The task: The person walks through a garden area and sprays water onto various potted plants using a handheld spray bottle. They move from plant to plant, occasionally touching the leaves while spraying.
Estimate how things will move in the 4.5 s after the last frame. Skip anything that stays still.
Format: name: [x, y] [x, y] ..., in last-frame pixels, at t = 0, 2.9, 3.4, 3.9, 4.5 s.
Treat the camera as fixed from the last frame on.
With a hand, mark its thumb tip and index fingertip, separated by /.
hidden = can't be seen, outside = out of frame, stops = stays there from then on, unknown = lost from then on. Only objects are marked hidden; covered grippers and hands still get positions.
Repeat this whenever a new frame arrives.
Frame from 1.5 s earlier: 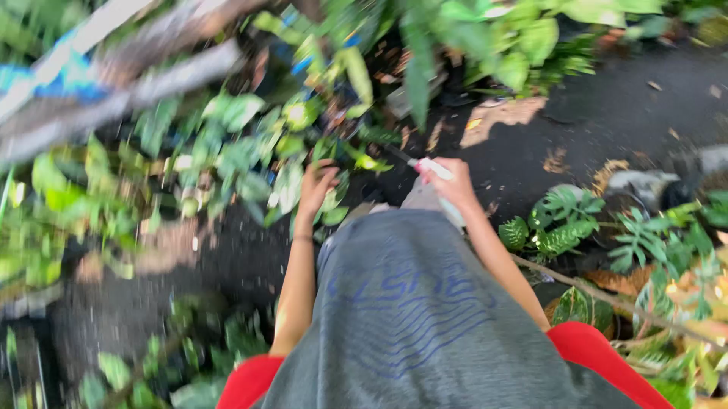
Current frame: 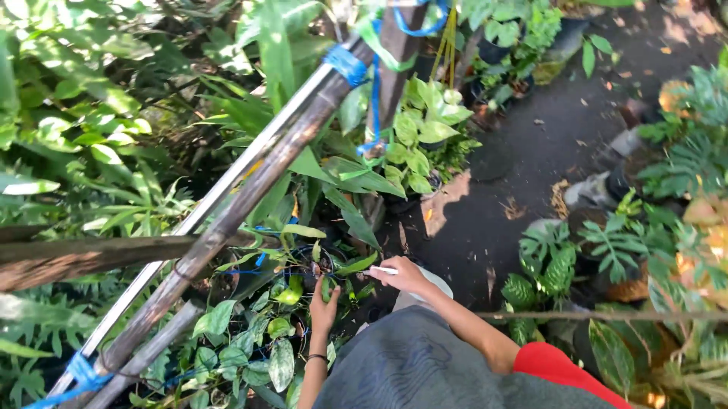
white spray bottle with red trigger: [412, 282] [384, 247] [386, 246] stops
right hand: [370, 271]/[378, 279] [353, 247]/[361, 255] [350, 243]/[366, 251] [364, 241]/[375, 251] [368, 244]/[376, 255]

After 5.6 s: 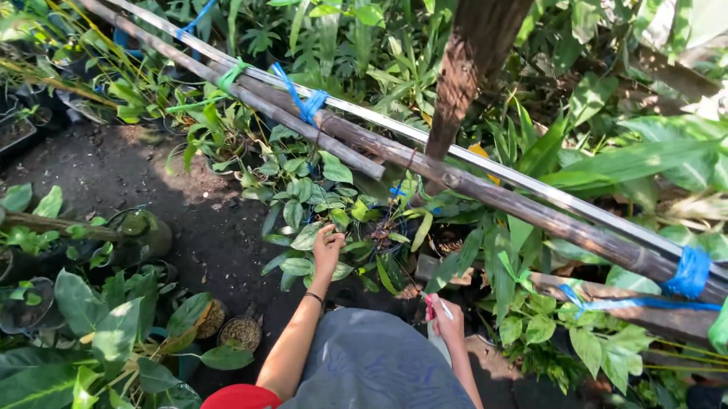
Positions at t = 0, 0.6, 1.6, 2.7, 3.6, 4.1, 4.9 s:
white spray bottle with red trigger: [437, 327] [438, 328] [460, 327] [435, 329] [382, 335] [366, 333] [357, 334]
left hand: [341, 236]/[329, 225] [376, 255]/[365, 235] [412, 273]/[404, 249] [294, 266]/[282, 266] [310, 277]/[311, 275] [291, 250]/[304, 253] [300, 261]/[305, 251]
right hand: [435, 294]/[426, 305] [440, 293]/[430, 289] [457, 291]/[447, 301] [430, 300]/[423, 311] [379, 305]/[374, 317] [363, 303]/[358, 319] [352, 304]/[349, 320]

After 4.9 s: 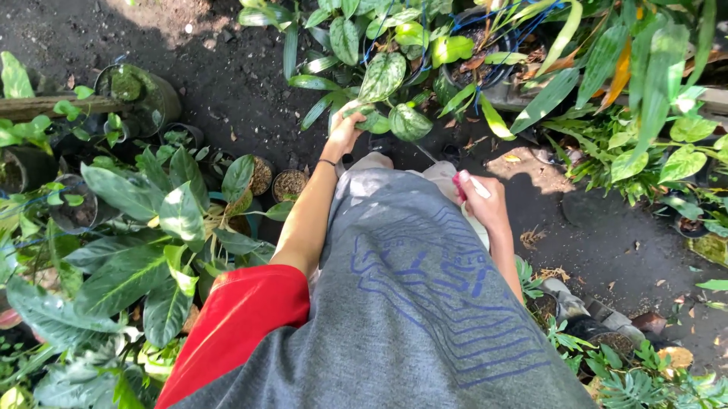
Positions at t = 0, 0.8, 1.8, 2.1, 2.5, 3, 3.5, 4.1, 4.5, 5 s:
white spray bottle with red trigger: [471, 207] [464, 202] [489, 203] [484, 191] [540, 198] [560, 188] [570, 181] [535, 184] [505, 170] [548, 186]
left hand: [363, 115]/[366, 99] [352, 108]/[350, 98] [351, 73]/[337, 56] [431, 87]/[421, 47] [443, 71]/[438, 57] [430, 69]/[425, 79] [393, 90]/[397, 100] [591, 181]/[598, 168] [713, 288]/[703, 284] [425, 124]/[445, 138]
right hand: [463, 172]/[455, 190] [454, 171]/[447, 184] [485, 167]/[479, 179] [487, 165]/[476, 180] [523, 163]/[513, 164] [545, 153]/[537, 168] [563, 143]/[546, 153] [506, 152]/[502, 165] [478, 148]/[482, 163] [544, 145]/[530, 169]

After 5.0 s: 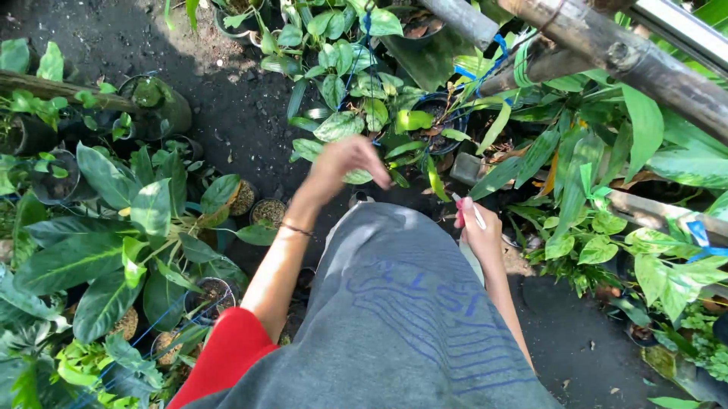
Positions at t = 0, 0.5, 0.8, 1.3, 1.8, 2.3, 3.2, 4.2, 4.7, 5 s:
white spray bottle with red trigger: [469, 233] [446, 230] [426, 234] [416, 252] [412, 262] [365, 239] [294, 201] [425, 284] [374, 236] [349, 213]
left hand: [358, 147]/[376, 164] [347, 129]/[325, 97] [364, 148]/[364, 130] [333, 153]/[334, 146] [282, 213]/[284, 211] [286, 127]/[286, 124] [322, 88]/[326, 89] [306, 75]/[315, 87] [307, 82]/[319, 91] [299, 76]/[311, 85]
right hand: [467, 196]/[458, 217] [448, 192]/[437, 208] [435, 194]/[423, 205] [421, 213]/[409, 231] [420, 242]/[413, 237] [369, 219]/[363, 218] [320, 170]/[306, 180] [464, 370]/[473, 321] unknown

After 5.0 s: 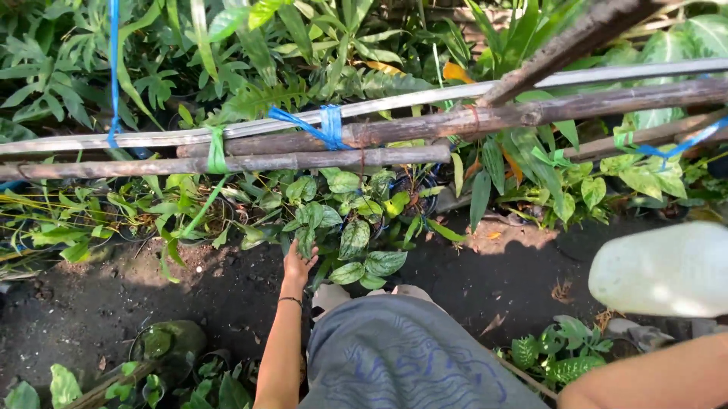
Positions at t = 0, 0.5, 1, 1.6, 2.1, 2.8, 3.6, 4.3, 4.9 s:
white spray bottle with red trigger: [432, 311] [383, 307] [324, 300] [314, 317] [316, 312] [305, 317] [274, 282] [304, 274] [323, 264]
left hand: [296, 237]/[307, 236] [234, 231]/[225, 243] [216, 229]/[218, 230] [205, 234]/[197, 239] [196, 242]/[197, 250] [164, 246]/[163, 243] [289, 332]/[306, 280] [336, 291]/[313, 251] [357, 284]/[338, 242]

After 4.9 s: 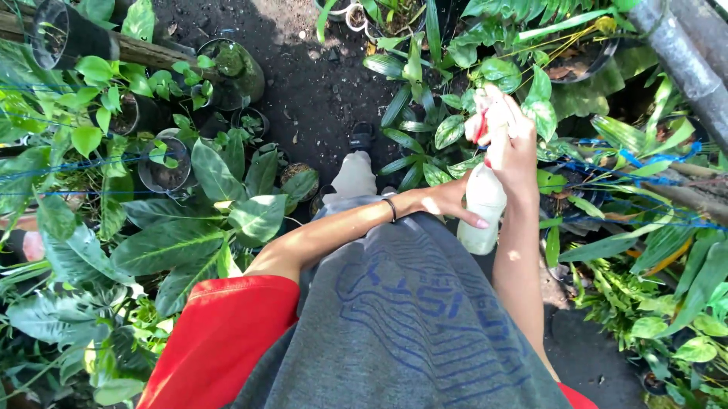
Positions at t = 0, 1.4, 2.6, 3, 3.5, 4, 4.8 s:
white spray bottle with red trigger: [485, 187] [459, 164] [412, 76] [420, 104] [441, 126] [452, 167] [462, 203]
left hand: [482, 228]/[496, 173] outside/[313, 5] outside outside [320, 1]/[319, 4] [341, 30]/[339, 16] [325, 106]/[324, 105]
right hand: [491, 112]/[484, 95] [487, 100]/[481, 96] [424, 5]/[409, 30] [429, 44]/[413, 66] [440, 73]/[426, 96] [437, 127]/[429, 137] [465, 171]/[452, 176]

